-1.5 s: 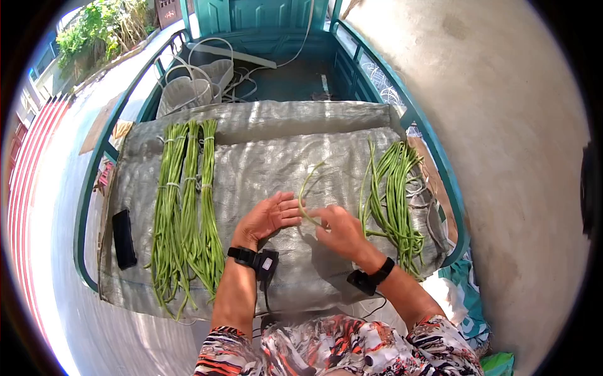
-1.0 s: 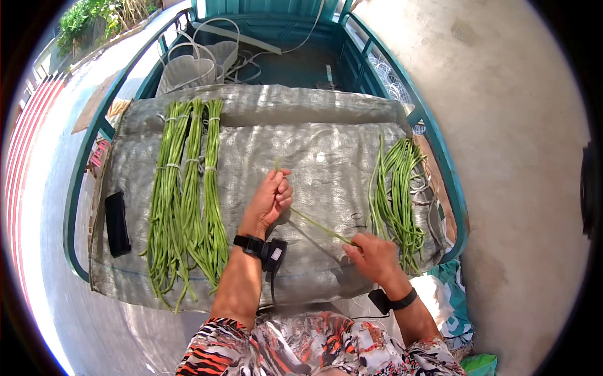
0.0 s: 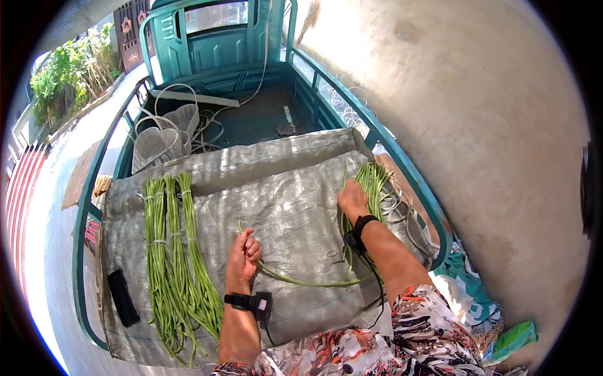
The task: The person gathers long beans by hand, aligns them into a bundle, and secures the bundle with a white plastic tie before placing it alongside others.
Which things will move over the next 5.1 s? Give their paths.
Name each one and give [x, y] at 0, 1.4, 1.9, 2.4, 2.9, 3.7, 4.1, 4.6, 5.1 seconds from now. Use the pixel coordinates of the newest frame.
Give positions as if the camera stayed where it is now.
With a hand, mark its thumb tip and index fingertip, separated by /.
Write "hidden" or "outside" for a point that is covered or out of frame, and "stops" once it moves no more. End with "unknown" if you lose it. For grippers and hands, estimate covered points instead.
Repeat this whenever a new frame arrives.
bunch of green long beans: [297, 281] [263, 253] [296, 272] [291, 254] [297, 272] [288, 270] [284, 269] [271, 258] [272, 257]
left hand: [244, 232]/[251, 230] [247, 232]/[256, 228] [244, 231]/[251, 229] [239, 226]/[237, 239] [241, 229]/[248, 230] [244, 231]/[252, 231] [245, 230]/[254, 229] [242, 230]/[252, 228] [242, 230]/[248, 229]
right hand: [340, 192]/[348, 189] [261, 254]/[263, 247] [267, 262]/[271, 252] [325, 259]/[328, 256] [403, 221]/[406, 213] [346, 205]/[354, 203] [302, 230]/[304, 223] [280, 261]/[282, 256] [286, 262]/[289, 259]

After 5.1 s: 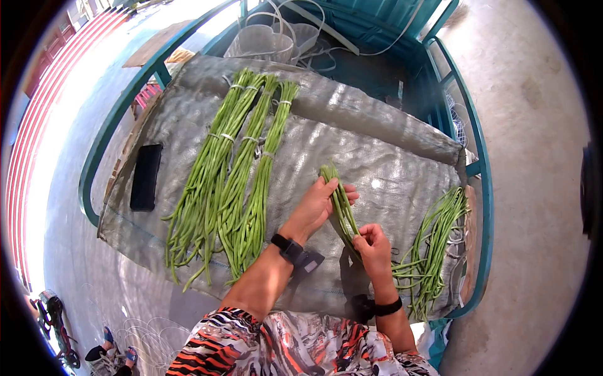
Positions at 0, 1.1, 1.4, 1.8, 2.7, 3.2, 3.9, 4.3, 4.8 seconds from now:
bunch of green long beans: [347, 224] [340, 215] [355, 241] [354, 249] [346, 244] [344, 236] [342, 230] [342, 228] [341, 224]
left hand: [335, 179]/[339, 180] [329, 175]/[333, 181] [330, 172]/[328, 187] [337, 178]/[340, 187] [337, 178]/[345, 180] stops
right hand: [356, 236]/[359, 234] [349, 234]/[354, 234] [370, 259]/[379, 257] [447, 274]/[452, 272] [392, 223]/[396, 221] [365, 240]/[369, 235] [351, 217]/[350, 214] [348, 202]/[346, 198] [341, 207]/[341, 203]

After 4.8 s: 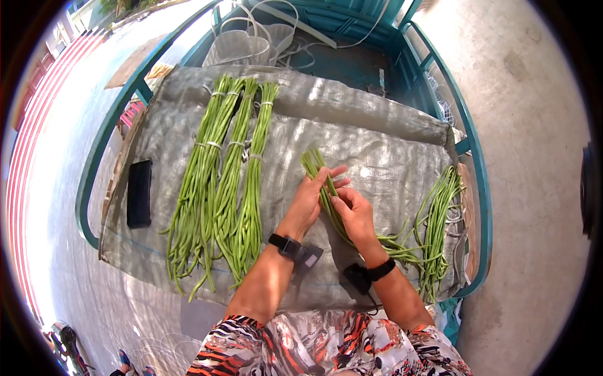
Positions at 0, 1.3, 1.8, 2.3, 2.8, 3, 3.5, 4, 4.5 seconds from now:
bunch of green long beans: [335, 216] [362, 234] [355, 239] [352, 239] [346, 228] [343, 227] [355, 234] stops
left hand: [324, 167]/[333, 167] [322, 166]/[326, 175] [331, 173]/[329, 180] [330, 170]/[329, 180] [335, 171]/[338, 177] [331, 170]/[330, 171] [326, 169]/[330, 168] [322, 166]/[328, 174] [316, 165]/[321, 174]
right hand: [334, 199]/[332, 195] [427, 261]/[433, 258] [424, 217]/[433, 212] [413, 216]/[419, 202] [359, 236]/[362, 213] [361, 245]/[362, 221] [380, 243]/[377, 222] [375, 237]/[375, 221] [421, 255]/[424, 255]

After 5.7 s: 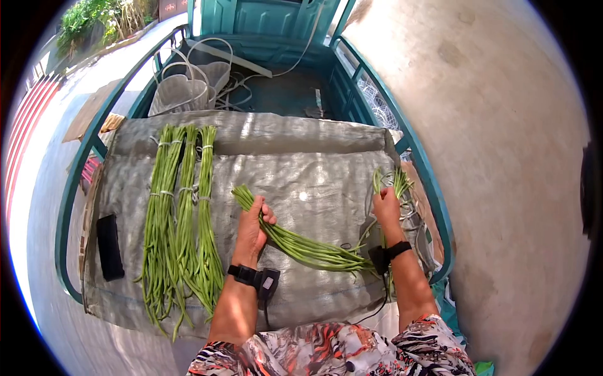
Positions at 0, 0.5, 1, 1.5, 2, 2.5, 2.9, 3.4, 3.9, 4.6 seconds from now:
bunch of green long beans: [301, 249] [288, 242] [285, 236] [288, 241] [284, 238] [284, 236] [291, 242] [301, 252] [300, 252] [295, 242]
right hand: [375, 196]/[381, 195] [295, 221]/[297, 220] [294, 231]/[298, 228] [305, 223]/[304, 218] [303, 230]/[302, 226] [293, 234]/[294, 230] [301, 245]/[305, 234] [368, 220]/[374, 214] [366, 218]/[368, 205] [310, 232]/[303, 217]

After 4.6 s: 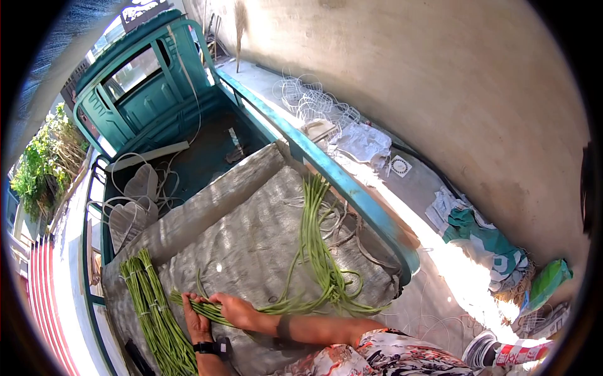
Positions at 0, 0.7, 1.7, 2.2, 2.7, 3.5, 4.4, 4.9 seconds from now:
right hand: [222, 308]/[212, 298] [238, 312]/[228, 305] [220, 314]/[208, 311] [251, 286]/[249, 275] [263, 264]/[271, 259] [215, 323]/[212, 319] [239, 320]/[238, 316] [240, 319]/[238, 315]

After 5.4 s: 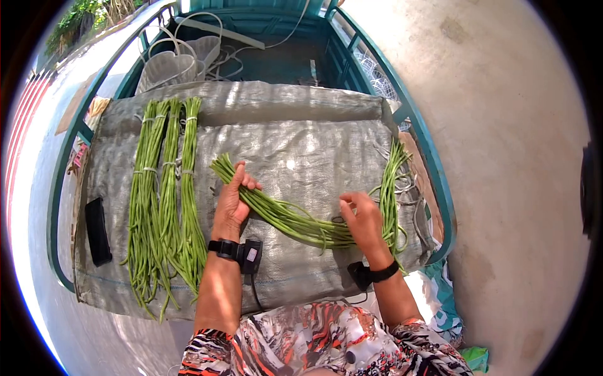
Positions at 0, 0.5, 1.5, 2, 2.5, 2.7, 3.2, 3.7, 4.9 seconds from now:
bunch of green long beans: [285, 219] [286, 221] [275, 215] [279, 217] [281, 218] [281, 217] [275, 213] [284, 218] [259, 204]
single pale green long bean: hidden hidden [260, 195] [286, 204] [289, 187] [287, 184] [281, 211] [306, 182] [362, 197]
left hand: [240, 166]/[243, 167] [237, 166]/[242, 171] [244, 167]/[255, 166] [239, 168]/[245, 163] [239, 168]/[250, 168] [238, 167]/[252, 165] [235, 166]/[249, 166] [237, 165]/[247, 169] [224, 165]/[233, 173]
right hand: [343, 204]/[346, 198] [386, 183]/[397, 182] [275, 204]/[274, 195] [302, 210]/[300, 203] [309, 197]/[306, 188] [303, 197]/[300, 187] [290, 219]/[287, 208] [314, 190]/[307, 195] [258, 217]/[267, 196]

